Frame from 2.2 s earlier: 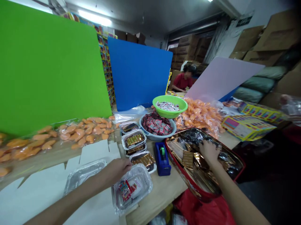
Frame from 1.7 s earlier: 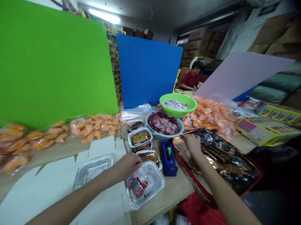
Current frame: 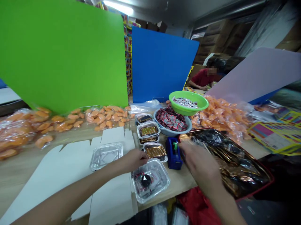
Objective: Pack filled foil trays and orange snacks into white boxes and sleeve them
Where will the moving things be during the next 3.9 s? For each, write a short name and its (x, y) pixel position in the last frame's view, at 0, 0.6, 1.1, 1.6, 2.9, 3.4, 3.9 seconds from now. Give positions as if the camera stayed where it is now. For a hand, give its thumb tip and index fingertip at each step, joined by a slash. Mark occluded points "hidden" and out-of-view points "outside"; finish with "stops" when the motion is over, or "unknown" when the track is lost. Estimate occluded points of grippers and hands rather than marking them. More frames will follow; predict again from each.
foil tray: (150, 180) (156, 158) (144, 117) stops
gold foil packet: (185, 140) (152, 158) (142, 116) (141, 118) (144, 116) stops
left hand: (147, 161)/(147, 165) (142, 138)/(143, 144) (109, 131)/(110, 133) (106, 143)/(107, 143) unknown
right hand: (188, 156)/(181, 144) (164, 168)/(151, 158) (146, 118)/(140, 114) (141, 123)/(141, 113) (183, 122)/(181, 121) (165, 115)/(168, 113) (176, 113)/(174, 111)

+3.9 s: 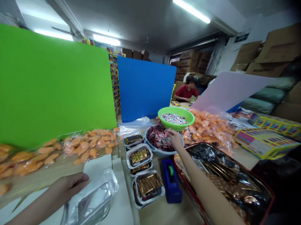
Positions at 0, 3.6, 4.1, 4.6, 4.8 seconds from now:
foil tray: hidden hidden (128, 184) (159, 195) (162, 206)
green plastic bowl: (176, 118) (181, 119) stops
red sachet: (167, 132) hidden (123, 186) (154, 197) (154, 213)
white sachet: hidden hidden (172, 147) (165, 166) (161, 211)
right hand: (167, 132)/(164, 130) (184, 123)/(184, 122) (171, 149)/(173, 144) (180, 154)/(178, 151) (219, 168)/(219, 164)

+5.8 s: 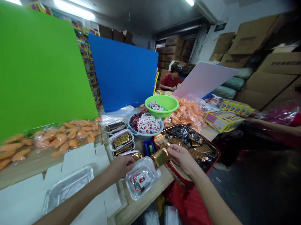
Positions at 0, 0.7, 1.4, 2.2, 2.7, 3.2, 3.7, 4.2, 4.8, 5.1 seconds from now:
foil tray: (142, 178) (141, 187) (136, 186) (124, 146) (120, 140) stops
foil tray: (69, 189) (69, 189) (69, 189) (69, 189) (69, 189) (63, 190) (92, 177) (110, 175) (120, 176) (131, 176)
gold foil packet: (160, 157) (149, 169) (137, 182) (124, 146) (119, 140) stops
red sachet: (136, 183) (133, 196) hidden hidden hidden hidden hidden hidden hidden hidden
white sachet: (142, 180) (138, 190) hidden hidden hidden hidden hidden hidden hidden hidden
red and white sachets: hidden hidden hidden hidden hidden hidden hidden hidden (145, 116) (137, 159)
left hand: (136, 163)/(134, 168) (128, 172)/(130, 175) (124, 174)/(125, 177) (95, 155)/(96, 161) (69, 177)/(66, 177) (64, 173)/(61, 177) (90, 163)/(91, 168) (106, 164)/(109, 167) (115, 163)/(116, 166) (126, 163)/(126, 165)
right hand: (170, 148)/(168, 148) (185, 140)/(186, 141) (142, 165)/(140, 162) (131, 155)/(119, 154) (118, 149)/(113, 141) (149, 129)/(149, 128) (136, 116)/(134, 117) (138, 118)/(135, 116) (145, 115)/(144, 115) (144, 141)/(140, 141)

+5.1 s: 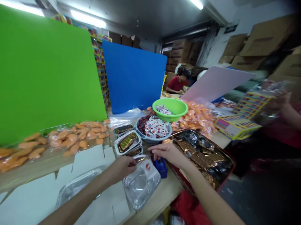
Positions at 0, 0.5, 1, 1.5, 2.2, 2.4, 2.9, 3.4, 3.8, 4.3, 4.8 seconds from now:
foil tray: (142, 183) (140, 201) (150, 209) (155, 210) (147, 213) (147, 216) (140, 223) (150, 169) (137, 167) (141, 169) (142, 171)
foil tray: (79, 189) (79, 189) (79, 189) (79, 189) (79, 189) (79, 189) (79, 189) (79, 189) (79, 189) (81, 195) (82, 195)
gold foil packet: hidden hidden hidden hidden hidden (181, 164) outside (148, 175) (134, 173) (142, 173) (142, 177)
round black wrapped item: hidden hidden (204, 147) (180, 175) (145, 212) (145, 213) (137, 214) hidden hidden hidden hidden
red and white sachets: (148, 166) (144, 194) (153, 202) (157, 204) (152, 204) (152, 206) hidden hidden hidden hidden hidden
left hand: (135, 168)/(136, 171) (136, 180)/(135, 183) (145, 187)/(143, 190) (149, 188)/(148, 190) (141, 190)/(140, 192) (140, 192)/(139, 194) (137, 194)/(135, 194) (128, 176)/(132, 173) (117, 178)/(124, 172) (80, 184)/(79, 182) (80, 181)/(76, 182)
right hand: (155, 147)/(150, 147) (219, 165)/(216, 165) (205, 156)/(206, 153) (180, 161)/(176, 157) (175, 163)/(175, 167) (179, 161)/(178, 163) outside/(136, 223) (154, 179)/(146, 172) (139, 177)/(132, 167) (140, 182)/(140, 160) (142, 190)/(140, 166)

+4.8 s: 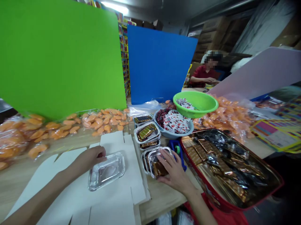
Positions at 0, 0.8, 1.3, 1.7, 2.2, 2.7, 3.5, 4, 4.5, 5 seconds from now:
foil tray: (161, 162) (156, 156) (160, 159) stops
foil tray: (107, 171) (108, 170) (115, 167) (131, 166) (138, 167) (141, 174) (155, 183) (167, 210) (169, 220) (159, 208)
gold foil packet: (161, 168) (153, 159) (160, 162) (162, 161) stops
round black wrapped item: hidden hidden hidden hidden hidden hidden hidden hidden (158, 211) (150, 199)
red and white sachets: hidden hidden hidden hidden hidden (178, 125) (174, 157) (169, 214) (169, 221) (161, 207)
left hand: (105, 158)/(102, 159) (106, 155)/(102, 158) (112, 152)/(110, 156) (126, 149)/(123, 154) (132, 152)/(131, 156) (136, 156)/(135, 160) (150, 163)/(148, 167) (158, 184)/(155, 186) (161, 191)/(157, 195) (153, 185)/(151, 187)
right hand: (159, 180)/(158, 157) (153, 172)/(151, 153) (161, 168)/(161, 151) (166, 118)/(165, 115) (168, 112)/(168, 114) (176, 123)/(177, 123) (173, 146)/(171, 146) (212, 161)/(209, 157) (204, 161)/(199, 157) (209, 156)/(208, 150)

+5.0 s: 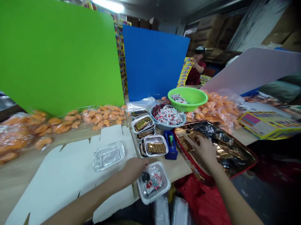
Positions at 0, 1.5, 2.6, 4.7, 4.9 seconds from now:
foil tray: (153, 182) (159, 169) stops
foil tray: (109, 156) (111, 150) (114, 148) (132, 159) (142, 161)
gold foil packet: (192, 137) (160, 170) stops
red and white sachets: hidden (163, 117) (151, 126) (133, 163) (143, 164)
left hand: (148, 166)/(146, 168) (106, 142)/(104, 143) (109, 140)/(110, 142) (129, 145)/(128, 148) (139, 146)/(138, 149)
right hand: (197, 142)/(197, 137) (163, 118)/(164, 118) (153, 122)/(153, 123) unknown

